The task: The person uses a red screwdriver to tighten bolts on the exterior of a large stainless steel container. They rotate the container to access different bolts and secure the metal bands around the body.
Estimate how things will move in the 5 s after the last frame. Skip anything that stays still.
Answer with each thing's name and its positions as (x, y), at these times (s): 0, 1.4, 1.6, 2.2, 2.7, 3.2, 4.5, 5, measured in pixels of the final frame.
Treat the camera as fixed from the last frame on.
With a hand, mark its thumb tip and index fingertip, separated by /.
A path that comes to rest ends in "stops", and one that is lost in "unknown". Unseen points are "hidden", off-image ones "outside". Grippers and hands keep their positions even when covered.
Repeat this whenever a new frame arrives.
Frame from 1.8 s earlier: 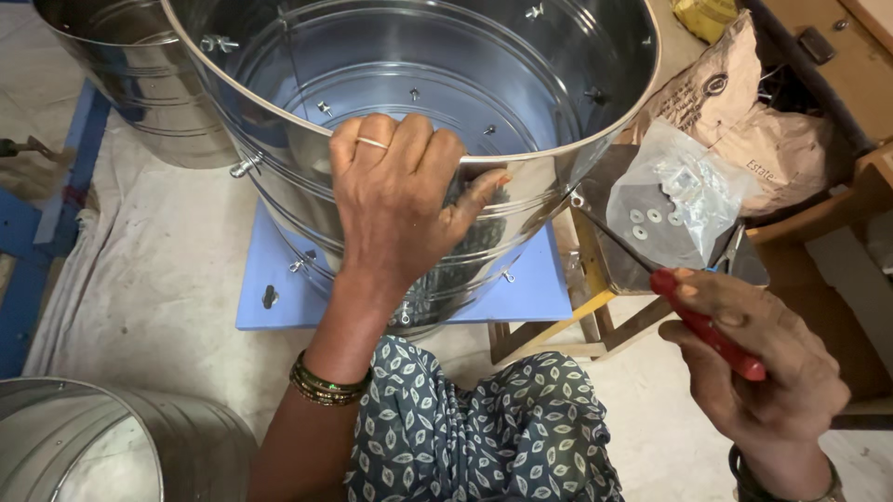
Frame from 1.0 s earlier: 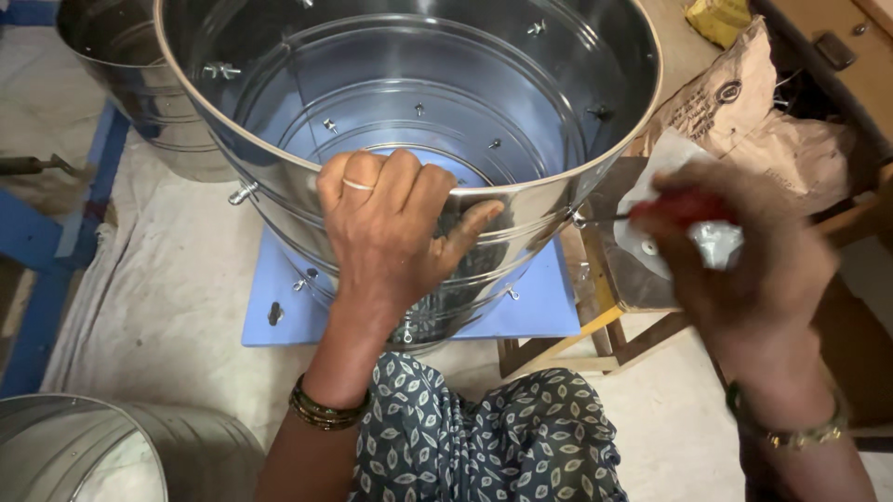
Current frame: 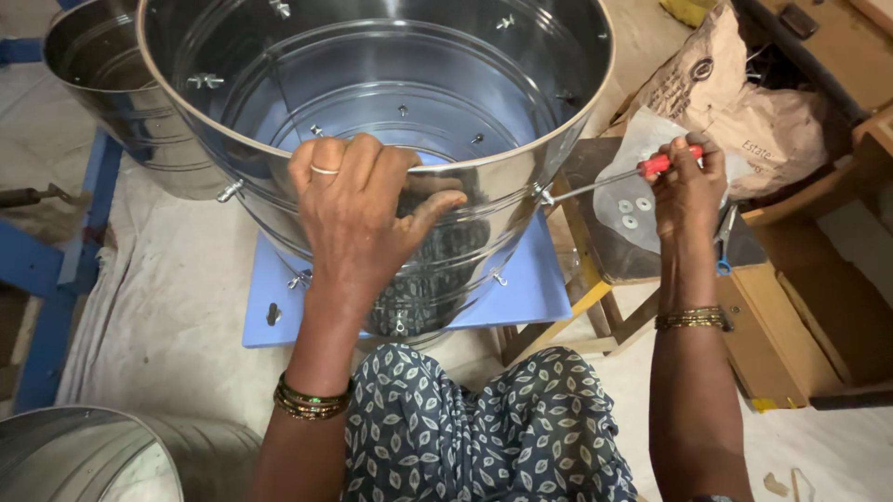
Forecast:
red-handled screwdriver: (639, 170) (482, 328) (592, 292) (724, 250) (710, 195) (668, 163) (542, 237) (498, 282)
right hand: (680, 141)/(689, 137) (469, 352)/(465, 335) (541, 322)/(539, 301) (790, 267)/(825, 242) (793, 192)/(786, 175) (734, 152)/(786, 101) (536, 250)/(536, 242) (457, 337)/(467, 306)

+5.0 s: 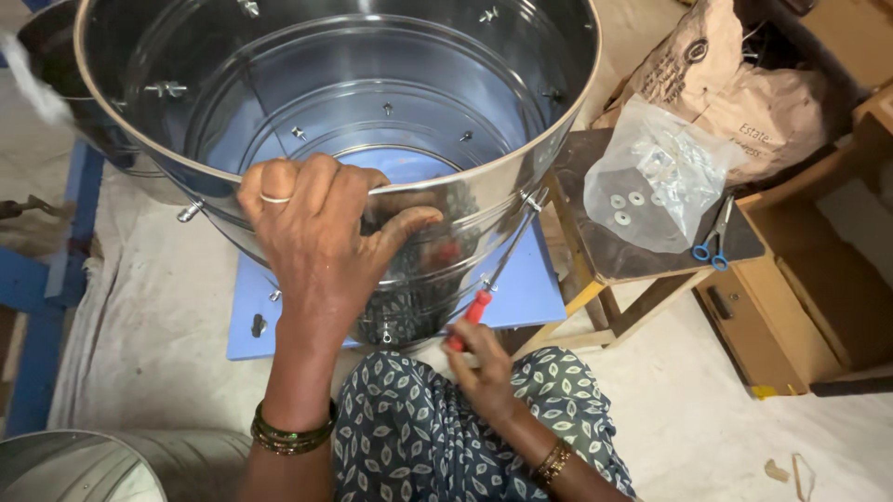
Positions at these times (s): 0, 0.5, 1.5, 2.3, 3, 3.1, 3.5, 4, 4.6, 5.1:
large stainless steel container with eye bolts: (357, 134) (357, 136) (358, 128) (364, 137) (358, 120) (356, 118) (357, 114) (366, 140) (359, 134) (362, 119)
red-handled screwdriver: (488, 289) (540, 209) (549, 225) (477, 282) (584, 135) (604, 119) (633, 112) (708, 57) (650, 97) (601, 131)
left hand: (443, 215)/(376, 189) (449, 214)/(383, 193) (445, 220)/(382, 200) (452, 211)/(395, 186) (435, 211)/(392, 185) (435, 212)/(390, 185) (430, 217)/(387, 188) (409, 219)/(377, 170) (353, 226)/(281, 199) (354, 228)/(283, 203)
right hand: (448, 347)/(456, 315) (524, 207)/(560, 174) (567, 225)/(558, 233) (410, 348)/(420, 318) (604, 83)/(684, 15) (636, 50)/outside (687, 34)/(709, 2) outside (728, 14)/outside (640, 80)/(638, 66)

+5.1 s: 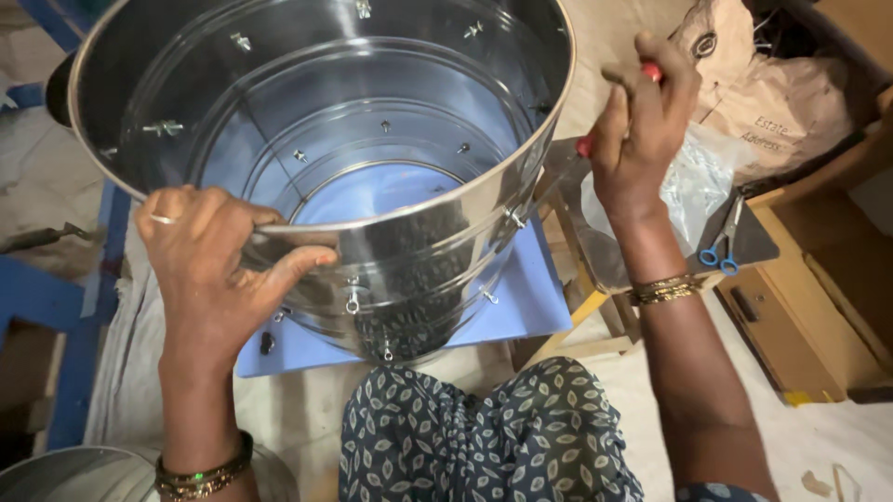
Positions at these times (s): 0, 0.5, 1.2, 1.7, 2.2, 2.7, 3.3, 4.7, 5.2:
large stainless steel container with eye bolts: (342, 153) (342, 151) (359, 154) (359, 158) (344, 169) (369, 167) (359, 173) (356, 180) (369, 164)
red-handled screwdriver: (583, 148) (591, 164) (527, 264) (495, 282) (517, 262) (568, 274) (679, 290) (570, 238) (472, 306)
left hand: (339, 258)/(271, 237) (342, 279)/(279, 244) (356, 274)/(289, 241) (359, 260)/(291, 230) (435, 246)/(366, 233) (486, 242)/(458, 203) (386, 243)/(305, 229) (385, 250)/(300, 242) (383, 322)/(357, 301)
right hand: (618, 97)/(615, 82) (599, 171)/(611, 111) (533, 275)/(514, 280) (508, 288)/(473, 302) (507, 269)/(494, 277) (567, 282)/(550, 281) (736, 322)/(729, 286) (613, 242)/(606, 209) (454, 330)/(436, 343)

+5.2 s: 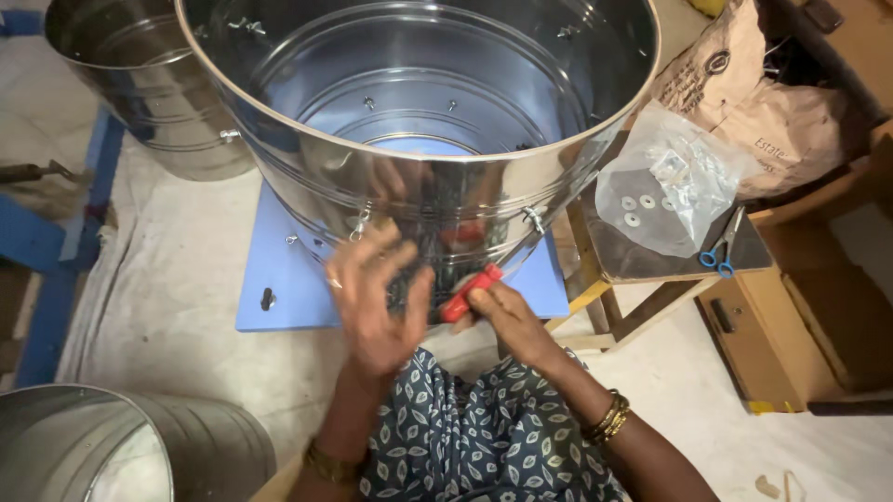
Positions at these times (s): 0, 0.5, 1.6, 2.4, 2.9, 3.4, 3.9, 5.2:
red-handled screwdriver: (495, 271) (493, 238) (518, 241) (556, 218) (513, 245) (534, 188) (545, 234) (568, 218)
left hand: (431, 264)/(411, 239) (492, 249)/(483, 205) (489, 271)/(474, 242) (511, 310)/(511, 295) (475, 287)/(472, 267) (500, 232)/(475, 186) (499, 306)/(498, 284) (452, 282)/(443, 247)
right hand: (478, 291)/(455, 305) (507, 275)/(516, 229) (508, 281)/(517, 258) (587, 204)/(602, 190) (490, 281)/(487, 285) (535, 191)/(535, 141) (572, 247)/(563, 237) (625, 185)/(628, 187)

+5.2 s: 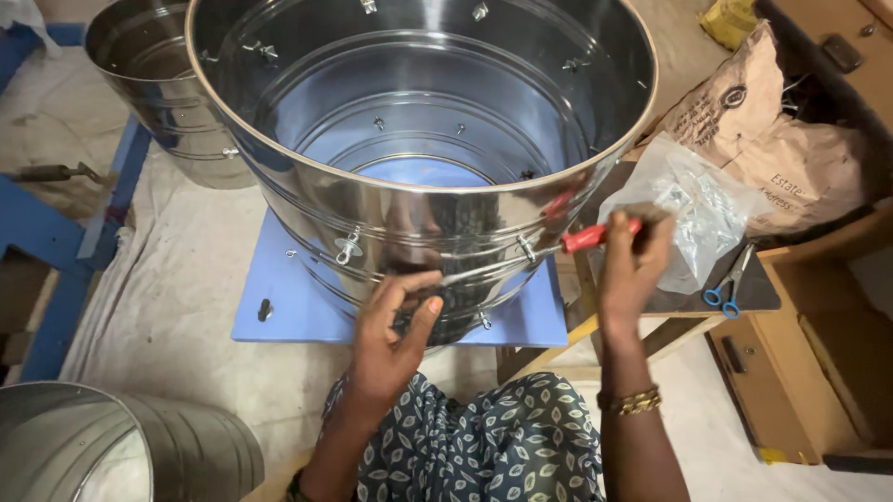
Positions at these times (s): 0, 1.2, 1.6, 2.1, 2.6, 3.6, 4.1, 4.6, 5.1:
large stainless steel container with eye bolts: (419, 144) (419, 144) (419, 144) (419, 144) (419, 144) (419, 140) (435, 142) stops
red-handled screwdriver: (561, 245) (506, 270) (496, 259) (530, 234) (570, 206) (609, 189) (633, 216) (552, 254) (532, 255)
left hand: (437, 303)/(431, 267) (456, 299)/(457, 292) (397, 304)/(404, 267) (576, 306)/(554, 201) (635, 314)/(617, 192) (330, 192)/(277, 106) (427, 222)/(356, 167) (482, 221)/(416, 184) (482, 226)/(414, 186)
right hand: (619, 216)/(623, 218) (566, 234)/(548, 219) (558, 255)/(556, 239) (523, 276)/(529, 254) (521, 273)/(530, 233) (627, 183)/(713, 116) (684, 210)/(712, 174) (589, 254)/(673, 212) (558, 252)/(644, 214)

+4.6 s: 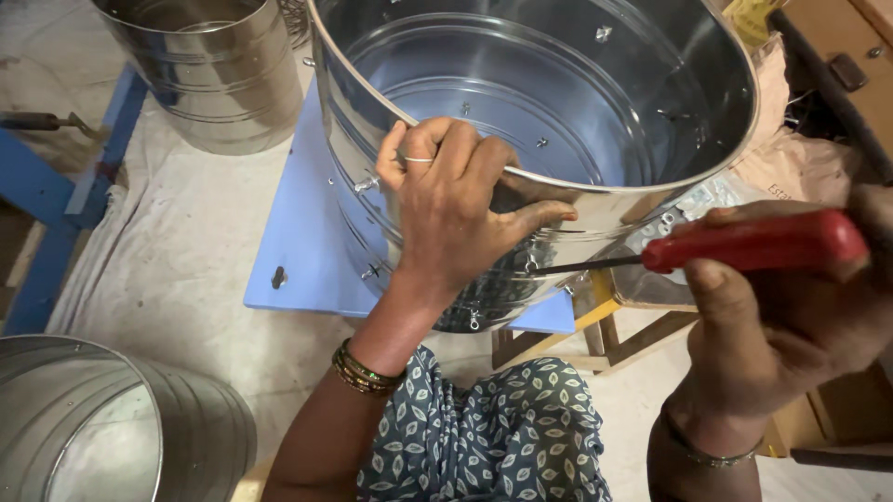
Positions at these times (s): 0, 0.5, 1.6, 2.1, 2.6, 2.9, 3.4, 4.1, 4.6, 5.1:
red-handled screwdriver: (663, 255) (644, 255) (493, 291) (458, 242) (567, 258) (519, 290) (464, 276) (542, 196) (566, 285) (511, 303)
left hand: (575, 214)/(504, 168) (574, 219)/(502, 171) (466, 324)/(472, 308) (445, 256)/(429, 214) (508, 332)/(511, 303) (497, 328)/(503, 306) (403, 292)/(389, 260) (526, 210)/(507, 135) (434, 205)/(384, 131) (440, 206)/(394, 131)
right hand: (707, 259)/(817, 225) (670, 254)/(794, 224) (482, 324)/(480, 312) (471, 266)/(474, 227) (633, 247)/(661, 221) (538, 317)/(539, 298) (527, 316)/(524, 296) (531, 239)/(540, 192) (618, 293)/(643, 292) (511, 324)/(504, 314)

